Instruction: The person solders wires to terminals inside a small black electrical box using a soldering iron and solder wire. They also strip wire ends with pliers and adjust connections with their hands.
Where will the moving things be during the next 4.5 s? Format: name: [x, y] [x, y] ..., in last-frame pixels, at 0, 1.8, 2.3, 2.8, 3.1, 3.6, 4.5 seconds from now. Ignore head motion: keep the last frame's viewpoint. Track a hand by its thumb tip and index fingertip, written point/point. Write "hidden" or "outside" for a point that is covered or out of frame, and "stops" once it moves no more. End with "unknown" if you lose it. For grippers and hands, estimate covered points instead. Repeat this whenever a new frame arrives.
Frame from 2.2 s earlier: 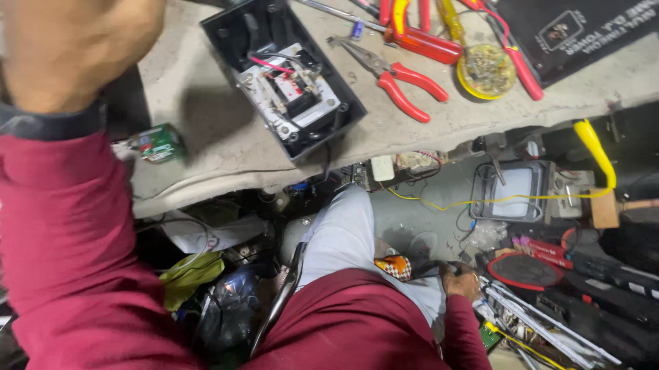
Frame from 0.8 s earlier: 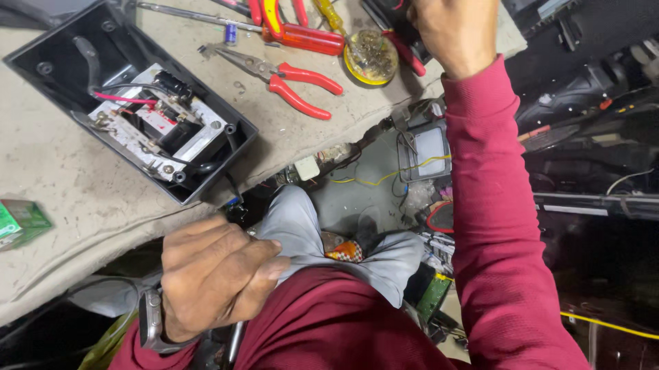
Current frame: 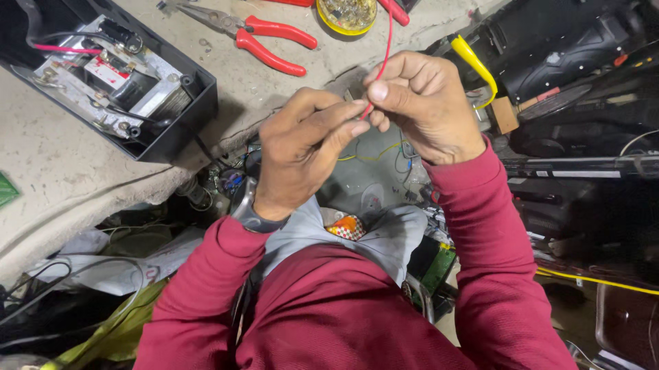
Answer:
short red wire: [384, 64] [295, 135] [319, 157] [338, 176] [339, 169] [346, 173] [332, 167]
red and yellow cutting pliers: hidden hidden [351, 200] [366, 206] [372, 208] [367, 214] [360, 194]
left hand: [359, 126]/[358, 103] [261, 158]/[268, 150] [303, 164]/[301, 152] [333, 181]/[334, 172] [340, 176]/[346, 168] [348, 179]/[350, 172] [342, 190]/[328, 172]

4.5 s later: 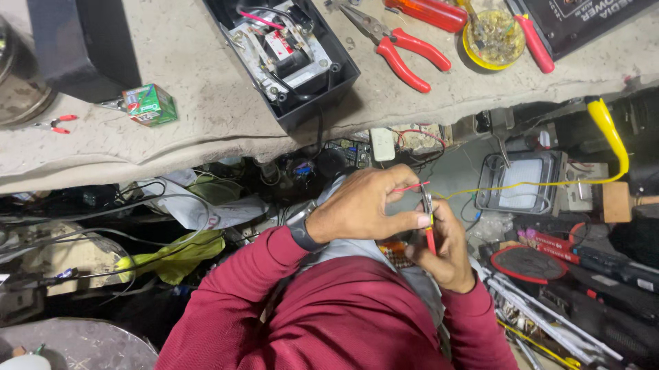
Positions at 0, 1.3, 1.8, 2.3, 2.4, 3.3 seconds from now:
short red wire: [408, 188] [400, 170] [392, 167] [415, 195] [416, 198] [424, 195]
left hand: [422, 212]/[413, 191] [394, 178]/[396, 174] [387, 174]/[390, 167] [412, 204]/[409, 195] [413, 205]/[407, 196] [422, 202]/[416, 196]

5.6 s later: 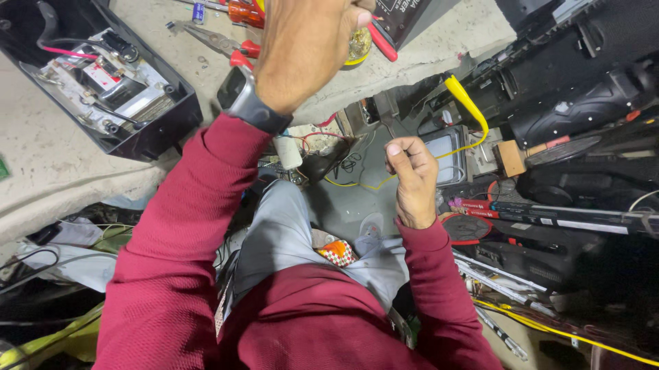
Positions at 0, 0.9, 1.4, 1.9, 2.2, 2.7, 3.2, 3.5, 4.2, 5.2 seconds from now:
short red wire: [375, 17] [267, 125] [244, 155] [115, 33] [74, 33] [82, 29] [82, 23] stops
yellow soldering iron: [458, 90] [458, 90] [455, 90] [455, 90] [474, 100] [491, 178] [413, 144] [345, 133] [261, 115] [216, 119]
left hand: [366, 13]/[363, 2] [263, 133]/[258, 127] [232, 165]/[221, 154] [99, 42]/[76, 28] [100, 42]/[90, 30] [107, 41]/[98, 27] [105, 37]/[92, 20] [104, 38]/[95, 25] [102, 33]/[88, 27] [100, 33]/[91, 20]
right hand: [392, 146]/[390, 150] [479, 118]/[445, 114] [485, 85]/[464, 86] [486, 83]/[467, 84] [513, 101]/[492, 102] [518, 191]/[495, 192] [445, 158]/[441, 145] [355, 145]/[375, 125] [266, 123]/[277, 110] [234, 130]/[236, 116]

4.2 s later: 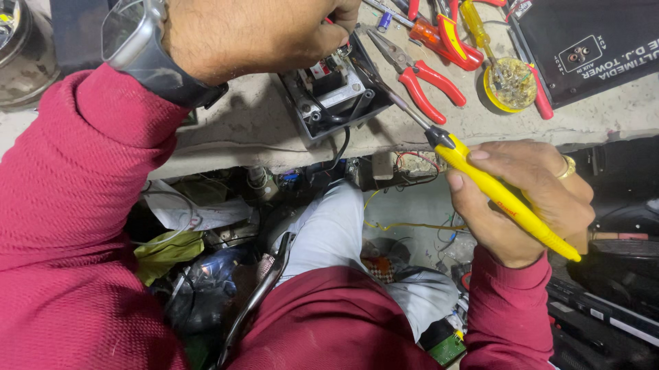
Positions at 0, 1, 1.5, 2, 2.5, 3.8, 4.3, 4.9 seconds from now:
short red wire: [328, 21] [328, 18] [328, 18] [327, 17] [329, 19] hidden hidden outside
yellow soldering iron: [458, 158] [431, 154] [413, 160] [414, 158] [498, 185] [612, 223] [572, 159] [572, 159]
right hand: [454, 164]/[477, 158] [430, 164]/[451, 158] [412, 173]/[431, 166] [413, 170]/[436, 164] [489, 196]/[527, 191] [646, 233]/[629, 230] [548, 151]/[533, 162] [351, 35]/[316, 14]

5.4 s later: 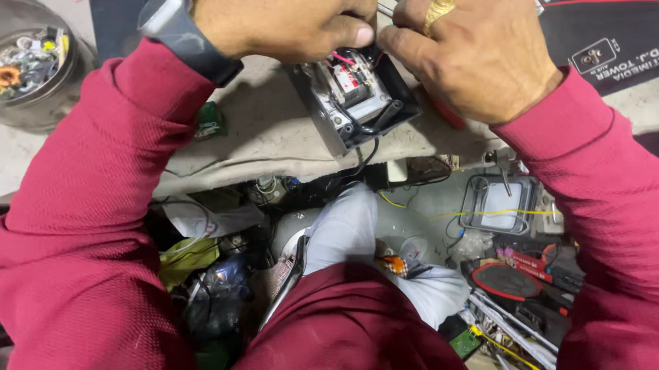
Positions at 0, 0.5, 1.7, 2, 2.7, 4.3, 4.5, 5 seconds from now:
short red wire: hidden hidden [369, 51] [396, 55] [363, 57] [372, 7] [370, 13] [384, 43]
left hand: [359, 41]/[362, 33] [350, 49]/[360, 39] [348, 50]/[364, 45] [349, 45]/[362, 40] [347, 44]/[362, 41] [365, 49]/[361, 39] [359, 53]/[352, 43] [363, 49]/[365, 34]
right hand: [412, 49]/[397, 37] [397, 52]/[385, 37] [395, 54]/[404, 47] [385, 59]/[398, 59] [374, 81]/[368, 66] [371, 24]/[402, 24] [479, 87]/[500, 78] [619, 186]/[594, 167]

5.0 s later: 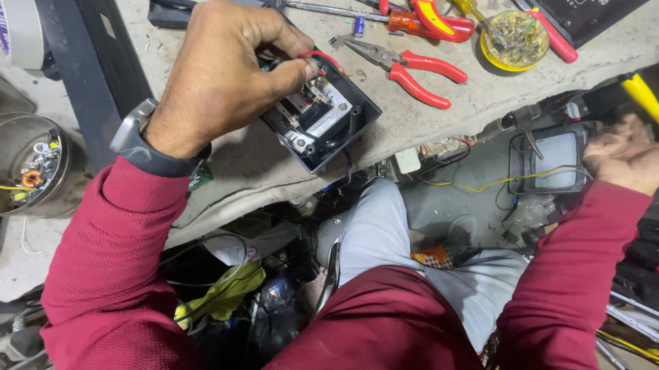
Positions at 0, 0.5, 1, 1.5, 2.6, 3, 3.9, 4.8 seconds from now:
yellow soldering iron: [640, 94] outside [482, 115] [440, 98] [422, 110] [419, 114] [420, 119] [638, 121]
left hand: [304, 69]/[301, 54] [314, 66]/[309, 58] [312, 65]/[307, 59] [310, 66]/[308, 61] [308, 68]/[306, 61] [308, 68]/[302, 62] [307, 68]/[299, 60] [303, 71]/[297, 67]
right hand: outside/[643, 100] outside [537, 121]/[539, 119] [508, 91]/[510, 105] [501, 102]/[494, 128] [494, 106]/[488, 131] [504, 106]/[488, 138] outside

